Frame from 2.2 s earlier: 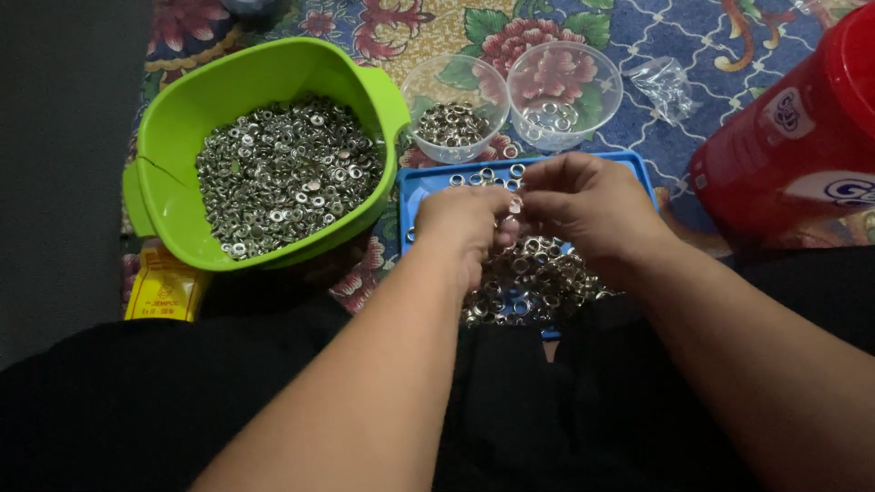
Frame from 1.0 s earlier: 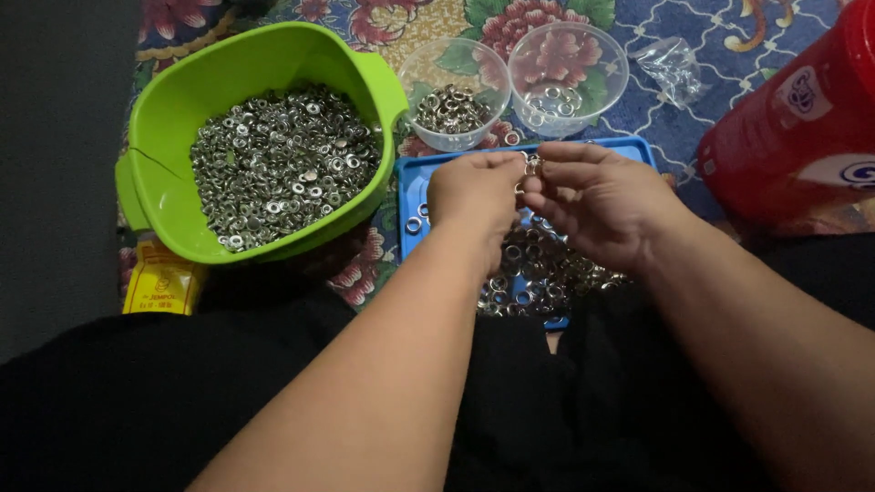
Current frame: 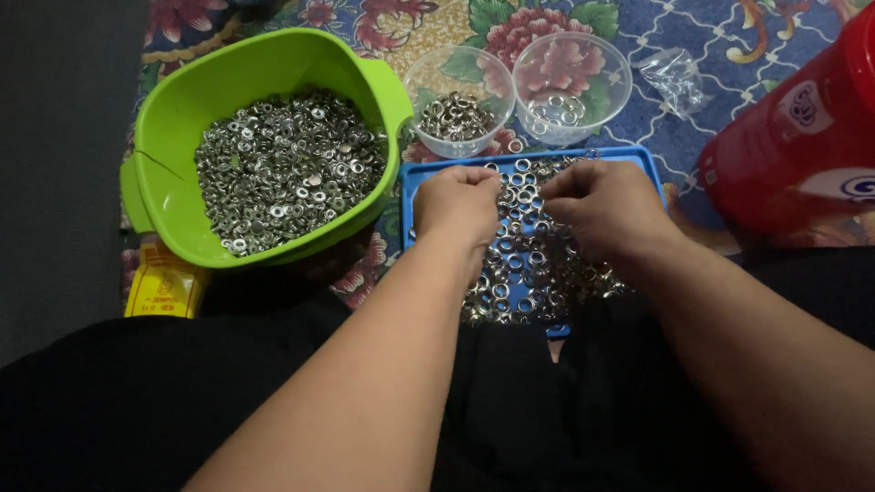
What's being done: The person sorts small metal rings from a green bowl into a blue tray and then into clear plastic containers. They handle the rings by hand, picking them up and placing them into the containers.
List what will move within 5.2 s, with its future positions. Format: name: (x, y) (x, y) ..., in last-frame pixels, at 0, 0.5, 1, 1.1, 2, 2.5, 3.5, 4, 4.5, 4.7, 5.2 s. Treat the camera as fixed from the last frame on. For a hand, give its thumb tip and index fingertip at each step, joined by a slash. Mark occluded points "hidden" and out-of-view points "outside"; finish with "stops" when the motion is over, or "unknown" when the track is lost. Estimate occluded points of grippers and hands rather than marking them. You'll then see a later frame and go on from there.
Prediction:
left hand: (491, 185)/(496, 177) (484, 199)/(494, 187) (479, 248)/(488, 251) (483, 241)/(491, 244) (520, 204)/(520, 199) (486, 259)/(493, 262) (530, 172)/(525, 179) (530, 181)/(524, 179) (530, 198)/(525, 194) (522, 195)/(520, 194) (507, 212)/(513, 203)
right hand: (541, 215)/(542, 198) (606, 125)/(617, 102) (526, 243)/(524, 232) (536, 231)/(530, 227) (534, 183)/(535, 188) (546, 211)/(551, 191) (542, 174)/(533, 163) (537, 170)/(541, 160) (546, 164)/(550, 159) (548, 167)/(551, 158) (588, 128)/(582, 136)

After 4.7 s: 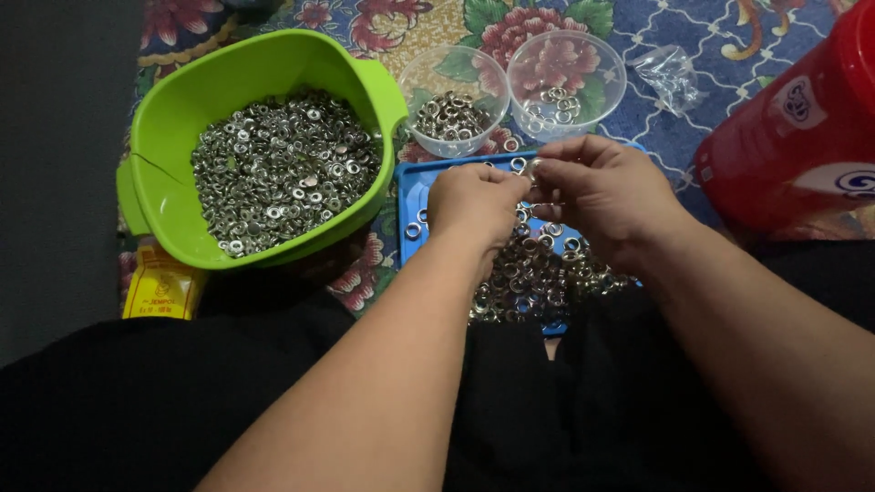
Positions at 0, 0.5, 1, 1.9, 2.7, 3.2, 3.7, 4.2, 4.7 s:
left hand: (517, 190)/(516, 189) (503, 208)/(509, 199) (503, 162)/(517, 174) (511, 167)/(513, 151) (452, 94)/(460, 79) (472, 254)/(474, 244) (469, 218)/(476, 234) (494, 162)/(498, 162) (480, 116)/(452, 97)
right hand: (543, 162)/(547, 153) (583, 122)/(577, 130) (514, 173)/(520, 161) (516, 182)/(514, 166) (539, 184)/(541, 178) (564, 185)/(569, 157) (531, 226)/(524, 214) (525, 164)/(540, 154) (529, 175)/(528, 164)

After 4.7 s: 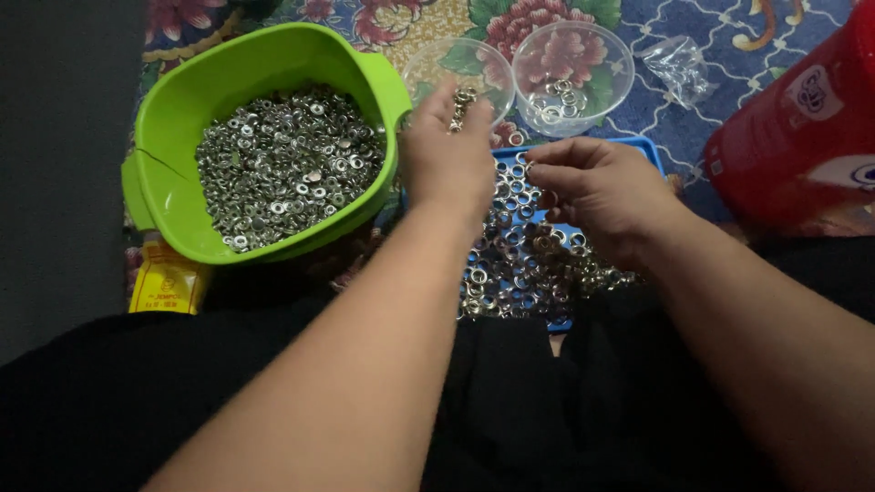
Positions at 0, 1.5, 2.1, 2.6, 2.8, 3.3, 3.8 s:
left hand: (484, 111)/(455, 92) (514, 180)/(516, 177) (545, 87)/(537, 63) (536, 189)/(537, 188) (528, 183)/(518, 181) (531, 182)/(504, 184) (527, 183)/(517, 174)
right hand: (533, 171)/(532, 159) (529, 175)/(530, 155) (539, 201)/(538, 180) (522, 195)/(532, 169) (526, 202)/(521, 179) (518, 194)/(510, 181) (520, 200)/(527, 181)

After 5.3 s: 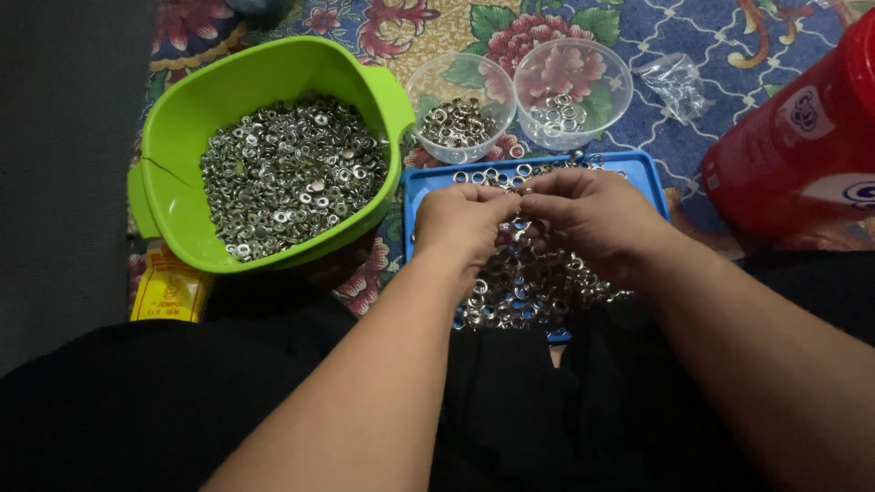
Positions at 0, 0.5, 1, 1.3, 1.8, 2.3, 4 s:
small metal ring: (521, 194) (528, 202) (526, 204) (510, 198) (514, 206) (494, 203) hidden
left hand: (516, 203)/(505, 203) (528, 207)/(515, 202) (519, 209)/(510, 202) (505, 196)/(490, 189) (516, 194)/(498, 193) (497, 196)/(475, 188) (462, 143)/(482, 141)
right hand: (519, 202)/(524, 200) (518, 220)/(530, 213) (515, 224)/(524, 217) (513, 210)/(519, 206) (521, 219)/(515, 203) (518, 213)/(498, 198) (520, 266)/(511, 226)

